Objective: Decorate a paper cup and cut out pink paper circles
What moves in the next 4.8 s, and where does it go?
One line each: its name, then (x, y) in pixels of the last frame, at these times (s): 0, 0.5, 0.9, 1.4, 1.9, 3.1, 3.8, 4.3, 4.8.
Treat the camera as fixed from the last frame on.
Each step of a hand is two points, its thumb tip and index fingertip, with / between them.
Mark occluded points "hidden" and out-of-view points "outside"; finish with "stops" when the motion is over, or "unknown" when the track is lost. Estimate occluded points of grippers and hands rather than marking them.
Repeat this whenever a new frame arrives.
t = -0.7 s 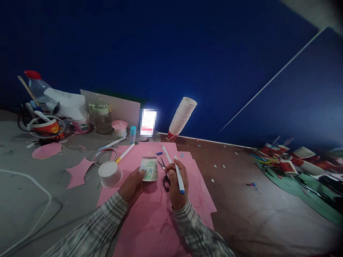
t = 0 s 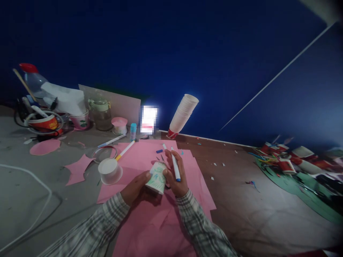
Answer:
decorated paper cup with pink top: (157, 178) (158, 181) (158, 181) (158, 182) (150, 167) (164, 157) (120, 110) (119, 116) (118, 117)
white marker with blue end: (175, 166) (174, 170) (174, 171) (175, 173) (176, 169) (181, 166) (128, 113) (127, 117) (128, 119)
left hand: (152, 171)/(161, 179) (154, 174)/(161, 179) (154, 175)/(160, 181) (154, 175)/(159, 182) (147, 167)/(154, 163) (147, 172)/(148, 166) (154, 183)/(158, 185) (151, 184)/(155, 185) (150, 184)/(155, 185)
right hand: (165, 170)/(172, 152) (164, 176)/(165, 156) (163, 176)/(164, 158) (162, 177)/(165, 159) (169, 169)/(172, 155) (167, 163)/(172, 147) (119, 116)/(125, 105) (121, 120)/(124, 111) (121, 120)/(127, 113)

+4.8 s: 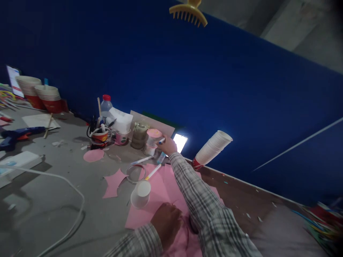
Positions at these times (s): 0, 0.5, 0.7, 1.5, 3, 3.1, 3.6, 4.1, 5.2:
white marker with blue end: (161, 141) (210, 204) (210, 233) (202, 210) (215, 208) (219, 207) (219, 206) (219, 206) (222, 206)
black-handled scissors: (198, 212) (198, 212) (198, 212) (198, 212) (217, 208) (219, 207) (219, 206) (220, 206) (224, 205)
pink paper sheet: (167, 191) (167, 191) (167, 191) (167, 191) (167, 191) (167, 191) (167, 191) (188, 213) (199, 218)
left hand: (178, 218)/(182, 222) (177, 215)/(181, 219) (178, 213)/(180, 217) (166, 226)/(166, 215) (170, 214)/(169, 203) (170, 213)/(168, 203) (179, 208)/(173, 197) (177, 200)/(170, 194) (186, 206)/(183, 205)
right hand: (156, 142)/(161, 136) (202, 195)/(196, 185) (202, 217)/(196, 208) (201, 218)/(197, 201) (212, 210)/(207, 200) (214, 208)/(211, 198) (217, 213)/(213, 199) (218, 213)/(213, 199) (222, 215)/(216, 198)

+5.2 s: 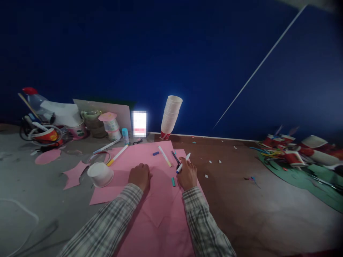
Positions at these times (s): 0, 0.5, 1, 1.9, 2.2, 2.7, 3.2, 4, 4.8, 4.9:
white marker with blue end: (183, 163) (182, 162) (181, 163) (161, 162) (162, 164) (152, 180) (159, 176) (155, 179) (159, 168) (158, 167)
blue marker cap: (155, 153) (155, 153) (155, 153) (153, 161) (150, 163) (135, 178) (133, 175) (135, 179) (154, 156) (157, 155)
pink paper sheet: (156, 178) (152, 185) (155, 183) (137, 180) stops
left hand: (150, 173)/(148, 174) (143, 169)/(145, 170) (149, 199)/(151, 190) (150, 193)/(151, 191) (144, 182)/(148, 174) (138, 181)/(141, 175) (135, 174)/(138, 174) (138, 175)/(140, 180) (142, 185)/(144, 185) (145, 192)/(148, 191)
right hand: (183, 170)/(179, 159) (182, 168)/(177, 157) (181, 169)/(176, 158) (161, 166)/(155, 158) (158, 166)/(154, 158) (143, 181)/(143, 172) (158, 170)/(150, 174) (151, 172)/(143, 177) (155, 167)/(154, 159) (154, 171)/(154, 158)

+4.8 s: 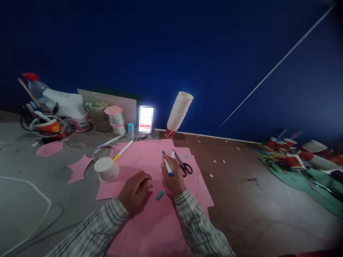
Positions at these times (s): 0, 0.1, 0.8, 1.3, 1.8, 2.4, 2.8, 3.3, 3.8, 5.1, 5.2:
white marker with blue end: (168, 165) (166, 164) (147, 157) (147, 157) (147, 157) (135, 150) (128, 149) stops
blue marker cap: (163, 153) (166, 152) (153, 148) (153, 148) (153, 148) (140, 141) (134, 141) stops
white marker with pale yellow end: (173, 154) (173, 154) (173, 154) (171, 162) (160, 157) (142, 143) stops
teal marker cap: (160, 195) (160, 195) (159, 197) (167, 184) (157, 178) (139, 162) (148, 155) hidden hidden hidden hidden
cut paper cup rim ring: (105, 153) (105, 153) (105, 153) (105, 153) (105, 153) (105, 153) (105, 153) (105, 153) (105, 153) (150, 161) (156, 164)
left hand: (151, 182)/(152, 182) (154, 188)/(156, 188) (147, 182)/(149, 182) (147, 184)/(150, 181) (145, 184)/(150, 179) (139, 171)/(142, 168) (142, 174)/(144, 173) (144, 182)/(146, 179) stops
right hand: (164, 164)/(162, 156) (161, 168)/(162, 154) (162, 197)/(154, 196) (169, 185)/(165, 185) (156, 180)/(152, 177) (140, 166)/(137, 166) (146, 156)/(145, 155) (140, 162)/(137, 160) (121, 155)/(117, 154) (157, 167)/(154, 169) (164, 172)/(159, 174)

